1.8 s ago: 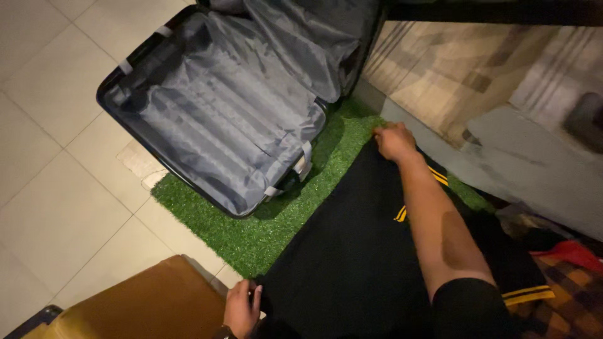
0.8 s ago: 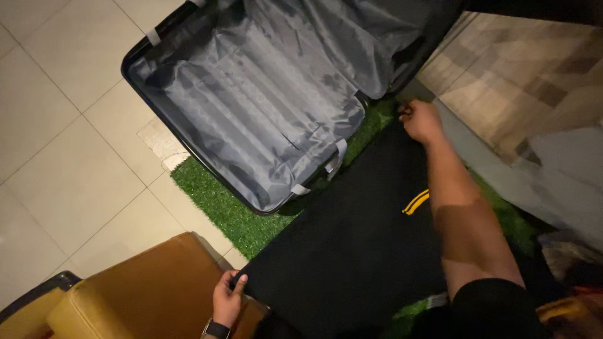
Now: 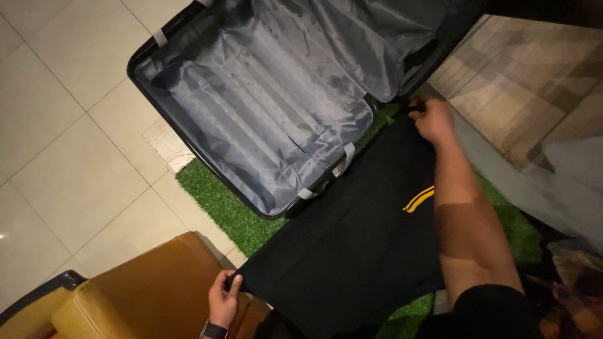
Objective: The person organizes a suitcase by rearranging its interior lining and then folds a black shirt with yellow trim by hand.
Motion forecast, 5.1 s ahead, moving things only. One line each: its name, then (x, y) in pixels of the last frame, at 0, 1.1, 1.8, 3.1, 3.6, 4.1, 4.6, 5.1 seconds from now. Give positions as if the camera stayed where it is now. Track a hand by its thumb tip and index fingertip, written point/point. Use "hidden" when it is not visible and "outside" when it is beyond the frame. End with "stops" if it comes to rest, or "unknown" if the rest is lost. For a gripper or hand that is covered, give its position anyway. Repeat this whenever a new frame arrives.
black polo shirt with yellow trim: (366, 235) (373, 251) (365, 253) (376, 236) (379, 243) (369, 239) (361, 234) (359, 231)
left hand: (239, 277)/(237, 276) (259, 268)/(258, 272) (252, 269)/(252, 264) (270, 286)/(266, 278) (267, 299)/(261, 294) (252, 261)/(244, 256) (253, 255)/(253, 261) (258, 270)/(261, 260)
right hand: (412, 115)/(413, 104) (343, 309)/(349, 290) (326, 336)/(340, 314) (425, 176)/(426, 184) (442, 188)/(443, 192) (421, 152)/(429, 147) (398, 120)/(396, 111) (405, 125)/(403, 108)

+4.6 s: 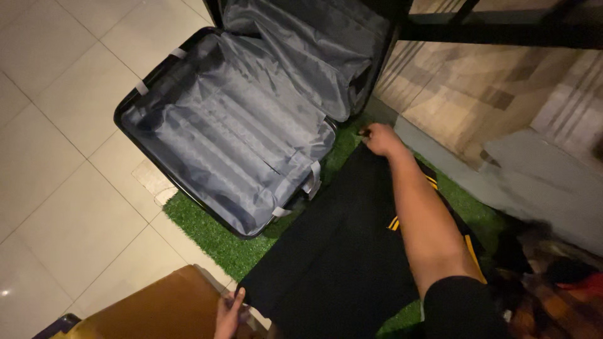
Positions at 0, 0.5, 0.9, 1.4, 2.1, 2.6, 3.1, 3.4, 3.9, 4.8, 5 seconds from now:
black polo shirt with yellow trim: (347, 252) (344, 250) (354, 248) (367, 249) (371, 253) (370, 251) (368, 248) (358, 246) (349, 258) (357, 267) (356, 279)
left hand: (244, 286)/(246, 292) (250, 300)/(253, 291) (234, 290)/(228, 286) (360, 179)/(359, 170) (374, 138)/(367, 136) (375, 129)/(370, 130) (378, 173)/(381, 158) (315, 252)/(313, 222) (255, 314)/(246, 290) (242, 316)/(241, 307) (232, 325)/(223, 314)
right hand: (365, 141)/(362, 133) (371, 145)/(367, 130) (422, 184)/(438, 187) (411, 208)/(412, 208) (405, 219)/(411, 220) (404, 223)/(410, 206) (398, 223)/(406, 207) (399, 225)/(407, 209) (401, 230)/(415, 216) outside outside

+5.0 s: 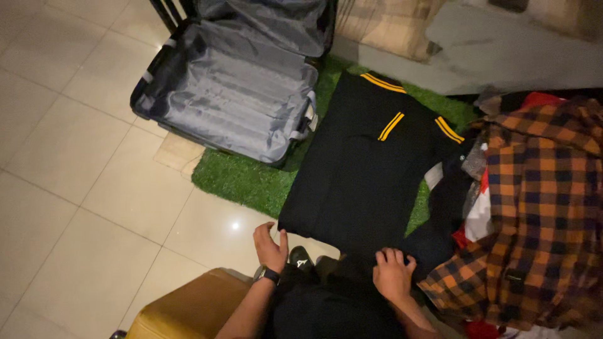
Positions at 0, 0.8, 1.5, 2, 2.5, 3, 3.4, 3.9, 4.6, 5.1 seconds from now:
left hand: (280, 230)/(269, 224) (331, 180)/(329, 169) (343, 101)/(339, 102) (339, 127)/(330, 127) (337, 125)/(337, 125) (333, 122)/(332, 127) (328, 121)/(327, 127) (329, 122)/(325, 128) (331, 116)/(326, 122) (351, 121)/(336, 101)
right hand: (377, 267)/(378, 254) (385, 135)/(390, 132) (380, 110)/(385, 107) (356, 86)/(347, 73) (345, 78)/(344, 76) (350, 77)/(347, 75) (345, 77)/(345, 73) (343, 75)/(345, 68) (343, 75)/(346, 67) (337, 86)/(341, 68)

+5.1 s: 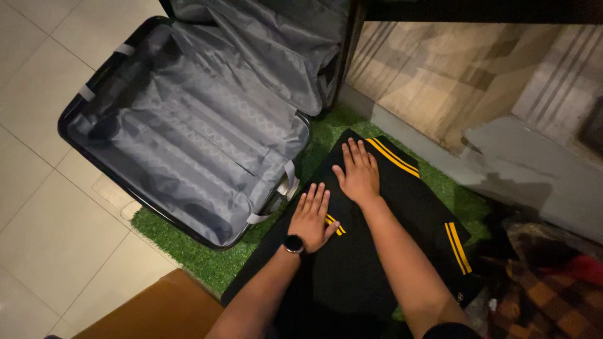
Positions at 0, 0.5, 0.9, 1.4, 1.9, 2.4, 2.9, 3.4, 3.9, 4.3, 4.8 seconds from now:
black polo shirt with yellow trim: (349, 245) (347, 244) (345, 246) (351, 253) (351, 253) (346, 260) (343, 252) (336, 240) (327, 244) (328, 243) (324, 237)
left hand: (337, 223)/(326, 191) (305, 245)/(297, 214) (260, 301)/(258, 270) (248, 328)/(249, 297) outside outside outside outside outside/(289, 321) outside/(279, 327) outside/(271, 337)
right hand: (335, 167)/(345, 144) (329, 202)/(339, 175) (339, 264)/(358, 242) outside outside outside (415, 276)/(425, 261) (442, 228)/(461, 209) (426, 183)/(428, 172) (446, 176)/(445, 172) (423, 195)/(428, 187)

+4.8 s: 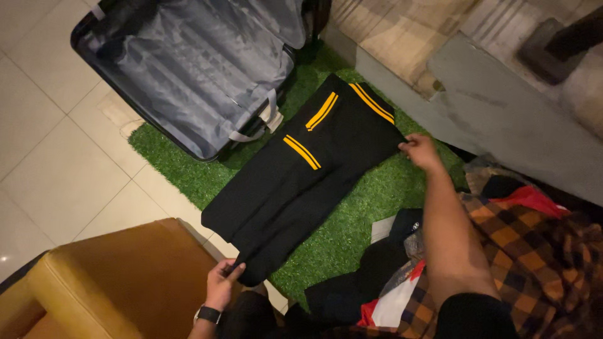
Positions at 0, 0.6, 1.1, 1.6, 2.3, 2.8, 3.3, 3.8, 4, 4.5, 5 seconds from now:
black polo shirt with yellow trim: (300, 179) (301, 180) (301, 181) (302, 181) (289, 196) (280, 211) (285, 205) (290, 190) (290, 190) (300, 178) (299, 180)
left hand: (242, 266)/(240, 261) (251, 272)/(249, 266) (240, 285)/(239, 276) (247, 289)/(254, 281) (260, 285)/(263, 279) (253, 299)/(251, 286) (257, 290)/(245, 269) (238, 287)/(231, 280) (250, 257)/(245, 250) (328, 125)/(316, 109) (337, 118)/(323, 114)
right hand: (398, 145)/(404, 138) (402, 134)/(406, 129) (405, 134)/(408, 135) (408, 135)/(418, 127) (290, 289)/(289, 272) (268, 333)/(267, 310) (276, 337)/(278, 319) (352, 230)/(354, 215) (395, 182)/(397, 169) (409, 147)/(409, 130) (401, 142)/(404, 139)

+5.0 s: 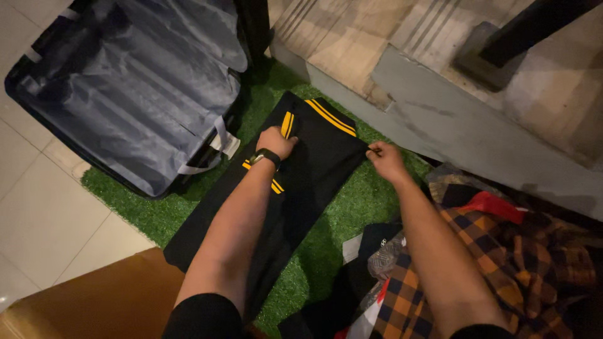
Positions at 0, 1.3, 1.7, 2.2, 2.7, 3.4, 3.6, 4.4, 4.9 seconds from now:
left hand: (297, 139)/(283, 136) (289, 137)/(280, 136) (291, 158)/(292, 148) (293, 233)/(292, 220) (285, 204)/(275, 205) (275, 188)/(272, 195) (272, 183)/(269, 190) (278, 190)/(266, 183) (276, 185)/(266, 185)
right hand: (368, 154)/(371, 150) (367, 151)/(373, 151) (367, 150)/(372, 148) (366, 152)/(371, 151) (358, 152)/(361, 152) (359, 151)/(360, 144) (359, 151)/(357, 143) (349, 156)/(354, 144) (356, 151)/(360, 142)

